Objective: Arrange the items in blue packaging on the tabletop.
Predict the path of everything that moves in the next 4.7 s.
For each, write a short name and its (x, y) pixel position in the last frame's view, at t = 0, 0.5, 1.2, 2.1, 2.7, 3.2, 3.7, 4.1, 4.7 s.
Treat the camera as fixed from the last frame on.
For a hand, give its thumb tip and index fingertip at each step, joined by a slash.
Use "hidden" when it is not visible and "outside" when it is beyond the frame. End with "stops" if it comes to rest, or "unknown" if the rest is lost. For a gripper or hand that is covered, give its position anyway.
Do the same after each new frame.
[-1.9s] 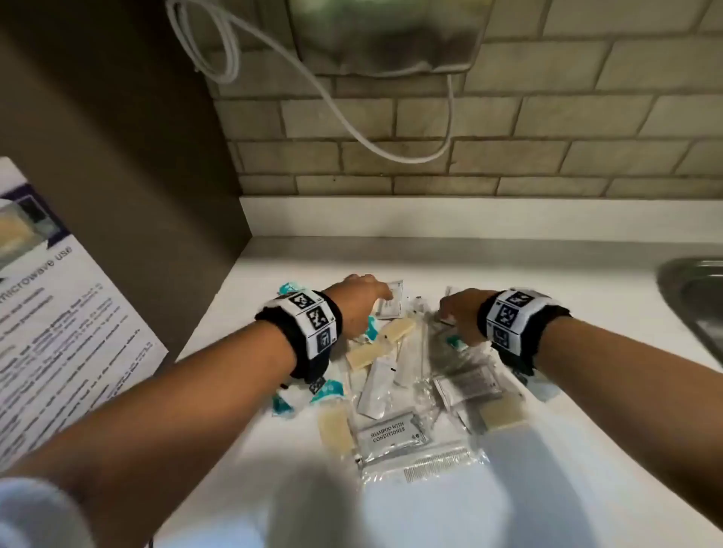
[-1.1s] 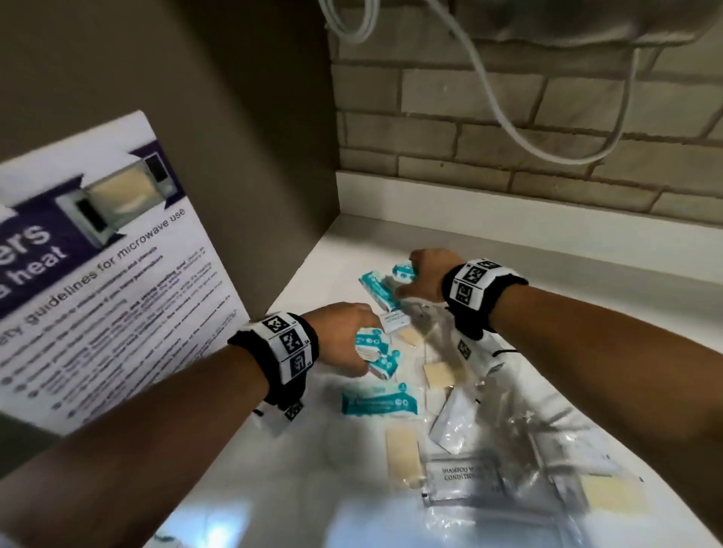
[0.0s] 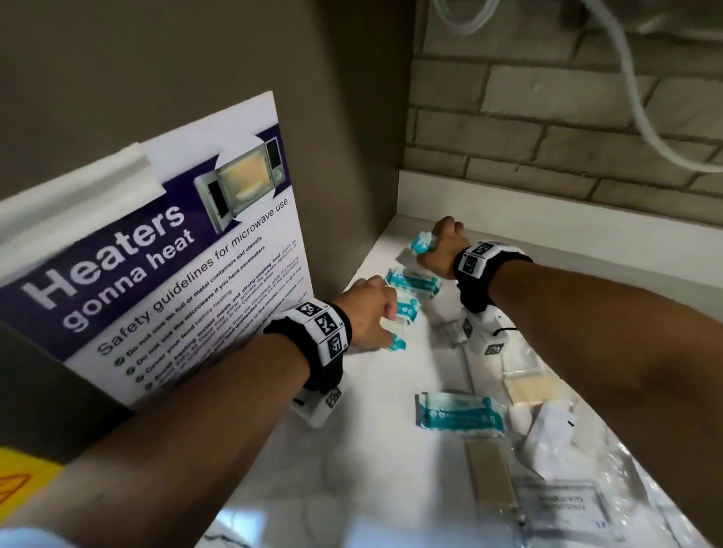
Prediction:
teal wet wipe packet: (423, 243) (407, 263) (426, 275) (394, 263) (374, 259) (372, 256) (391, 258) stops
teal wet wipe packet: (413, 281) (413, 281) (418, 292) (403, 282) (372, 277) (370, 272) (381, 273) stops
teal wet wipe packet: (404, 308) (401, 309) (405, 310) (399, 305) (380, 295) (378, 288) (362, 288) stops
teal wet wipe packet: (394, 342) (396, 338) (398, 337) (396, 326) (387, 307) (388, 299) (353, 307) (360, 308) (350, 299)
teal wet wipe packet: (460, 415) (460, 415) (454, 416) (370, 379) hidden hidden (372, 339) (367, 333) (334, 315)
left hand: (391, 339)/(391, 317) (386, 322)/(394, 314) (423, 285)/(419, 257) (398, 325)/(384, 290) (382, 336)/(377, 297) (389, 323)/(376, 286) (374, 362)/(357, 315) (372, 351)/(350, 308) (411, 351)/(399, 294)
right hand: (415, 260)/(438, 234) (416, 272)/(417, 255) (451, 450)/(438, 399) (389, 267)/(399, 247) (377, 279)/(384, 265) (379, 273)/(383, 263) (365, 320)/(368, 300) (376, 312)/(362, 290) (411, 299)/(403, 267)

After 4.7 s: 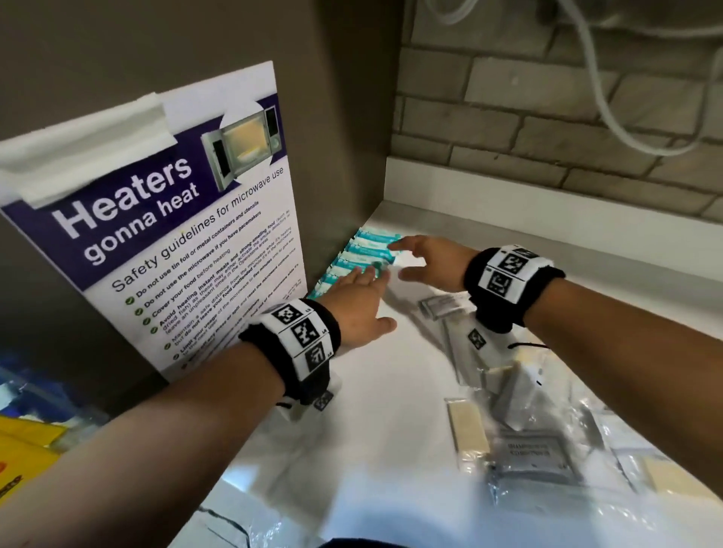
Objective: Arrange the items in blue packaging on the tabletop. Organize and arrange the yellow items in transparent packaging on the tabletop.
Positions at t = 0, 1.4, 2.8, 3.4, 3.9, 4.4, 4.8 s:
yellow soap in clear wrapping: (468, 429) (524, 337) (647, 404) (563, 327) (470, 269) (458, 267) (462, 269)
yellow soap in clear wrapping: (678, 477) (678, 477) (648, 465) (560, 326) hidden hidden hidden
yellow soap in clear wrapping: (473, 317) (473, 317) (473, 317) (473, 317) (473, 317) (483, 317) (491, 317)
white shampoo sachet: (443, 305) (443, 305) (443, 305) (443, 305) (443, 305) (443, 305) (467, 319)
left hand: (397, 319)/(385, 268) (545, 352)/(540, 326) (660, 389)/(667, 385) (590, 309)/(567, 282) (472, 249)/(465, 227) (461, 247)/(457, 232) (464, 248)/(459, 235)
right hand: (397, 272)/(389, 244) (641, 411)/(646, 397) outside (589, 345)/(590, 289) (508, 310)/(484, 294) (472, 325)/(482, 317) (482, 340)/(470, 306)

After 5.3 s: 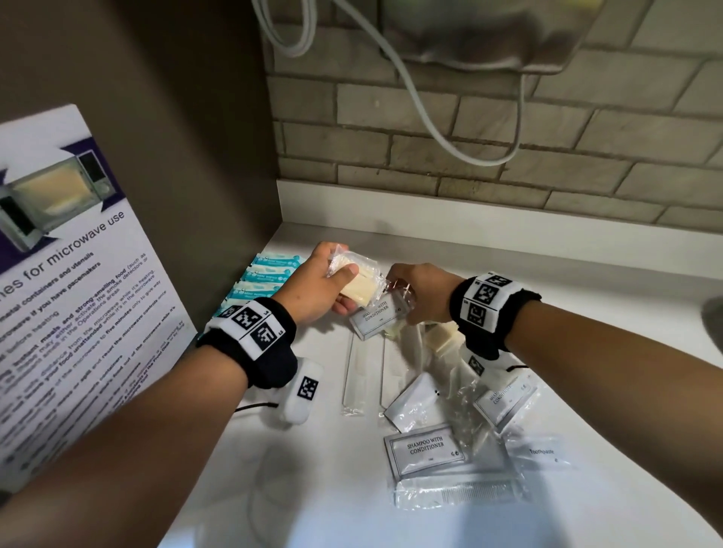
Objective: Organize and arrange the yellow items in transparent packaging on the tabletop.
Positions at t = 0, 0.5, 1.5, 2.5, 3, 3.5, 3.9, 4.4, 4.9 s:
yellow soap in clear wrapping: (358, 282) (384, 282) (394, 290) (388, 283) (384, 290) (367, 288) (373, 283) (363, 287) (357, 261)
yellow soap in clear wrapping: (444, 338) (451, 339) (437, 332) (396, 277) (390, 288) (366, 267) (377, 263) (400, 241) (395, 252)
yellow soap in clear wrapping: (395, 322) (440, 322) hidden hidden hidden hidden hidden hidden hidden
white shampoo sachet: (378, 315) (379, 345) stops
left hand: (354, 264)/(350, 249) (380, 264)/(374, 249) (390, 273)/(378, 233) (380, 261)/(380, 264) (367, 259)/(368, 264) (376, 310)/(362, 257) (382, 309)/(373, 252) (368, 304)/(360, 253) (377, 277)/(362, 223)
right hand: (412, 321)/(390, 286) (451, 329)/(442, 310) (449, 342)/(438, 318) (408, 275)/(412, 266) (410, 280)/(408, 275) (394, 289)/(387, 280) (404, 268)/(400, 250) (426, 230)/(424, 228) (418, 237)/(414, 230)

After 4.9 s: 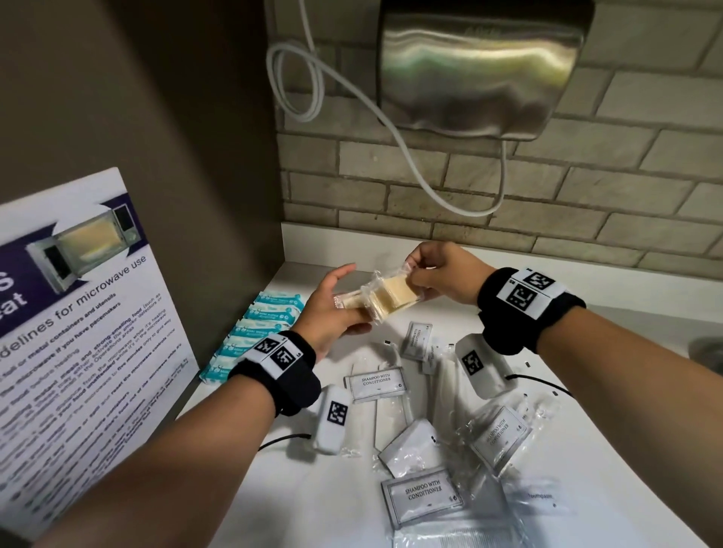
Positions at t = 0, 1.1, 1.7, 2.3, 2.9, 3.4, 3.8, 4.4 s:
yellow soap in clear wrapping: (356, 302) (361, 314) (309, 401) (307, 405) (308, 408) (325, 336) (335, 310) (333, 320)
left hand: (375, 317)/(361, 266) (363, 331)/(360, 297) (305, 419)/(306, 392) (295, 421)/(297, 399) (291, 428)/(299, 387) (315, 347)/(304, 311) (326, 310)/(311, 285) (322, 314)/(315, 292)
right hand: (413, 280)/(409, 274) (372, 332)/(366, 287) (311, 418)/(316, 390) (312, 427)/(315, 399) (314, 428)/(314, 400) (336, 347)/(335, 330) (344, 314)/(354, 307) (338, 321)/(347, 322)

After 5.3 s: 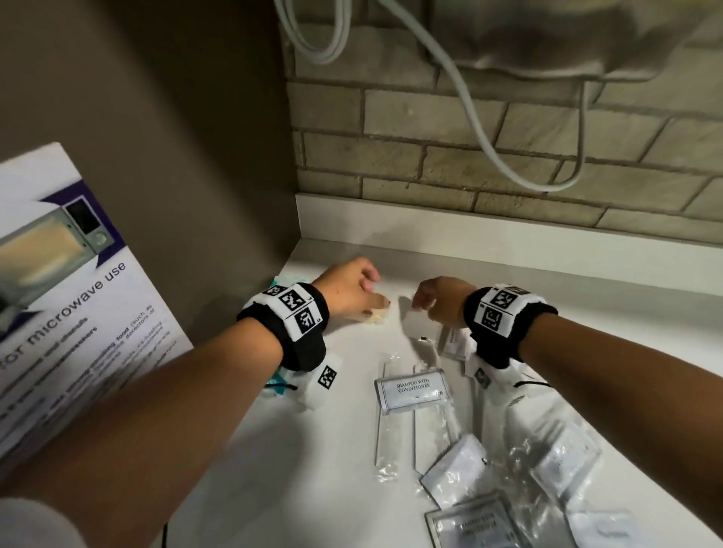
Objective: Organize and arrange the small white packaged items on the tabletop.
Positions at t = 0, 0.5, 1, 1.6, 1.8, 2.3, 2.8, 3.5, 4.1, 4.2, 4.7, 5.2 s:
white shampoo sachet: (412, 391) (423, 393) (429, 330) (530, 415) (533, 399) (501, 391) (459, 398) (466, 388) (509, 362) (503, 358) (502, 360) (485, 362)
white shampoo sachet: (455, 342) (453, 341) (508, 333) (574, 453) hidden hidden hidden hidden hidden hidden hidden hidden
white shampoo sachet: (564, 460) (564, 460) (564, 460) (564, 460) (564, 460) (544, 453) hidden hidden hidden hidden hidden hidden
white shampoo sachet: (474, 525) (474, 525) (474, 525) (474, 525) (474, 525) (474, 525) (457, 529) (482, 445) hidden hidden hidden hidden
white shampoo sachet: (543, 356) (543, 356) (543, 356) (543, 356) (543, 356) (543, 356) (543, 356) (543, 356) (543, 356) (543, 356) (537, 348) (528, 331)
left hand: (389, 300)/(378, 280) (411, 417)/(405, 386) (429, 341)/(433, 322) (560, 394)/(549, 390) (541, 385)/(529, 379) (511, 382)/(494, 367) (467, 387)/(454, 376) (477, 381)/(488, 375) (511, 354)/(502, 344) (505, 350)/(496, 339) (500, 347)/(500, 338) (478, 348)/(477, 344)
right hand: (432, 308)/(415, 307) (451, 345)/(445, 334) (493, 338)/(496, 313) (548, 440)/(569, 377) (584, 471)/(565, 425) (571, 484)/(547, 431) outside/(492, 531) (521, 487)/(531, 456) (545, 351)/(547, 334) (550, 353)/(544, 333) (553, 374)/(532, 341) (534, 338)/(537, 314)

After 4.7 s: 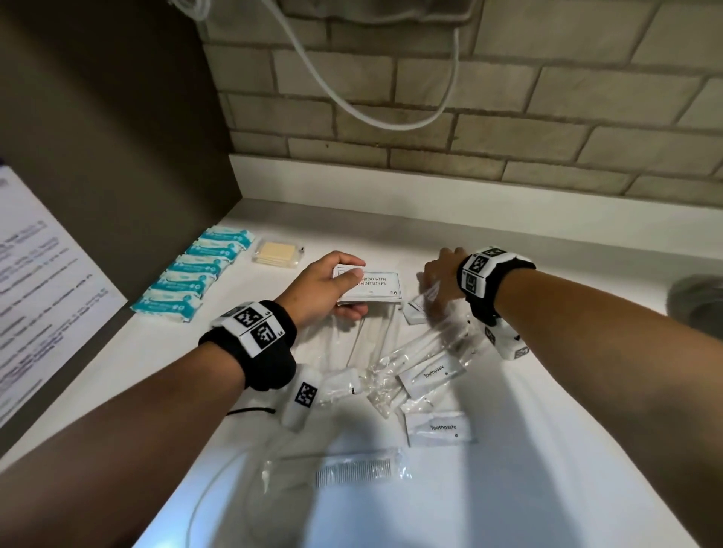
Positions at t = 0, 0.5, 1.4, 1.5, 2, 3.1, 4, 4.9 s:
white shampoo sachet: (368, 285) (354, 288) (233, 316) (225, 320) (224, 327) (223, 285) (226, 317) (234, 319)
white shampoo sachet: (426, 286) (405, 266) hidden hidden hidden hidden hidden hidden
left hand: (361, 271)/(365, 265) (343, 273)/(347, 271) (237, 325)/(246, 297) (227, 333)/(235, 311) (229, 340)/(230, 320) (216, 276)/(223, 272) (232, 310)/(243, 311) (233, 306)/(228, 305)
right hand: (434, 306)/(426, 281) (406, 270)/(416, 252) (261, 337)/(263, 312) (253, 341)/(258, 320) (230, 344)/(250, 318) (267, 341)/(267, 302) (233, 351)/(256, 307) (246, 341)/(265, 315)

